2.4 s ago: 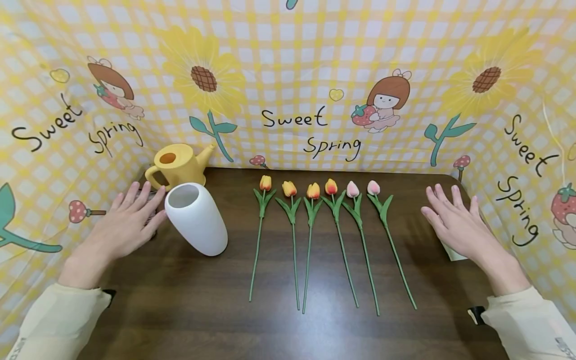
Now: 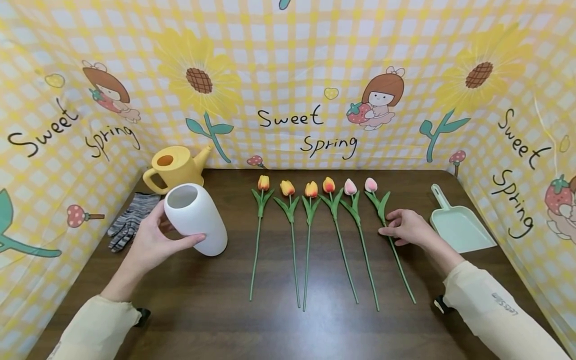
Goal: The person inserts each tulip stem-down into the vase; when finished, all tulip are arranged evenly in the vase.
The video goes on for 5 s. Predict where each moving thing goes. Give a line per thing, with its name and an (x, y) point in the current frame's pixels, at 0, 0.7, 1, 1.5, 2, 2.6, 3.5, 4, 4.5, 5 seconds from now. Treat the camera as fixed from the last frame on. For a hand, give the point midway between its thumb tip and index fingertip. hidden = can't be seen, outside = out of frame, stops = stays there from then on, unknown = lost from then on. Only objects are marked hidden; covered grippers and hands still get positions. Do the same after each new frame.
pale pink tulip: (389, 233) (389, 233) (389, 235) (396, 233) (399, 215) (376, 209) (306, 197) (282, 146) (251, 140) (215, 161)
right hand: (371, 225) (372, 226) (371, 227) (378, 222) (384, 208) (364, 204) (294, 195) (270, 151) (239, 144) (200, 169)

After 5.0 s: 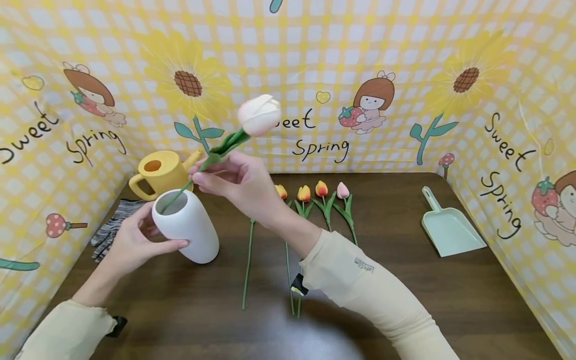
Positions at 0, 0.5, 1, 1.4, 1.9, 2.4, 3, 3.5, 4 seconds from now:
pale pink tulip: (205, 166) (164, 164) (152, 168) (151, 179) (161, 198) (158, 210) stops
right hand: (189, 175) (160, 180) (150, 179) (153, 187) (154, 186) (160, 181) (204, 165) (296, 180) (341, 206)

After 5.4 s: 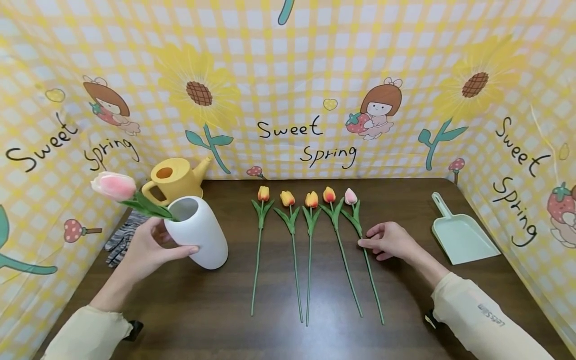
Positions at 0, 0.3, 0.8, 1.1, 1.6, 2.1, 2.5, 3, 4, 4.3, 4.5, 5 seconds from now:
pink tulip: (365, 249) (366, 248) (366, 248) (367, 248) (379, 250) (382, 251) (377, 239) (375, 213) (329, 191) (310, 170) (293, 163) (256, 159)
right hand: (352, 239) (352, 241) (352, 242) (352, 243) (362, 243) (364, 239) (362, 228) (366, 206) (324, 186) (303, 169) (283, 166) (247, 161)

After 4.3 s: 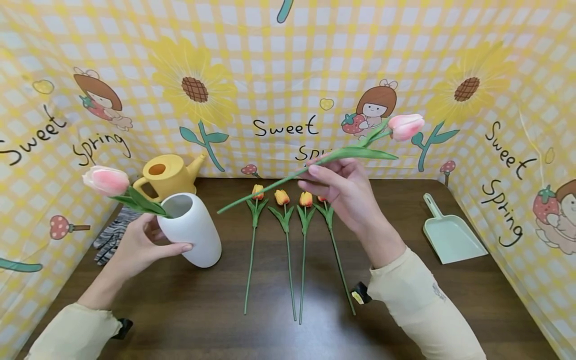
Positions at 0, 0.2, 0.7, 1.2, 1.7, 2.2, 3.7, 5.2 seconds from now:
pink tulip: (309, 168) (290, 160) (255, 155) (247, 157) (234, 159) (207, 166) (197, 174) (174, 183)
right hand: (300, 168) (280, 163) (244, 158) (236, 158) (222, 160) (199, 167) (187, 179) (169, 188)

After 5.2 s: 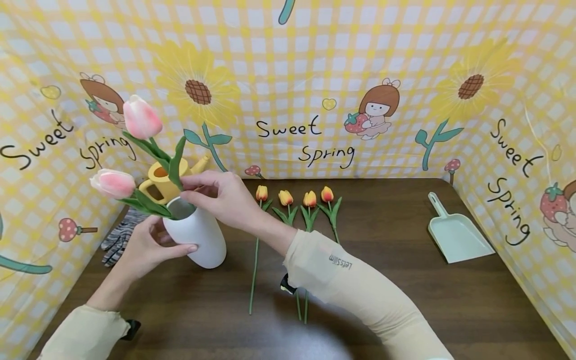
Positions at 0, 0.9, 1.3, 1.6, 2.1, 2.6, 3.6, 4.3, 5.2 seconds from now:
pink tulip: (179, 185) (176, 198) stops
yellow and red tulip: (337, 239) (337, 239) (337, 239) (337, 239) (337, 239) (337, 239) (340, 243) (342, 242) (358, 249)
right hand: (174, 190) (177, 187) (230, 195) (297, 203) (337, 220) (331, 239) (328, 247) (332, 245) (337, 242)

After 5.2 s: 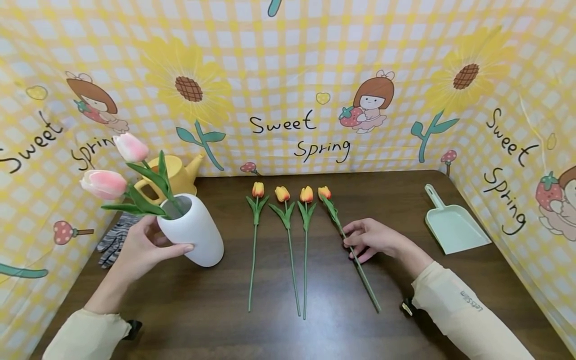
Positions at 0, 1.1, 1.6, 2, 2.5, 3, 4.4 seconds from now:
yellow and red tulip: (349, 246) (344, 234) (343, 226) (345, 217) (346, 218) (338, 224) (288, 171)
right hand: (334, 237) (331, 227) (332, 219) (338, 209) (338, 208) (328, 215) (280, 165)

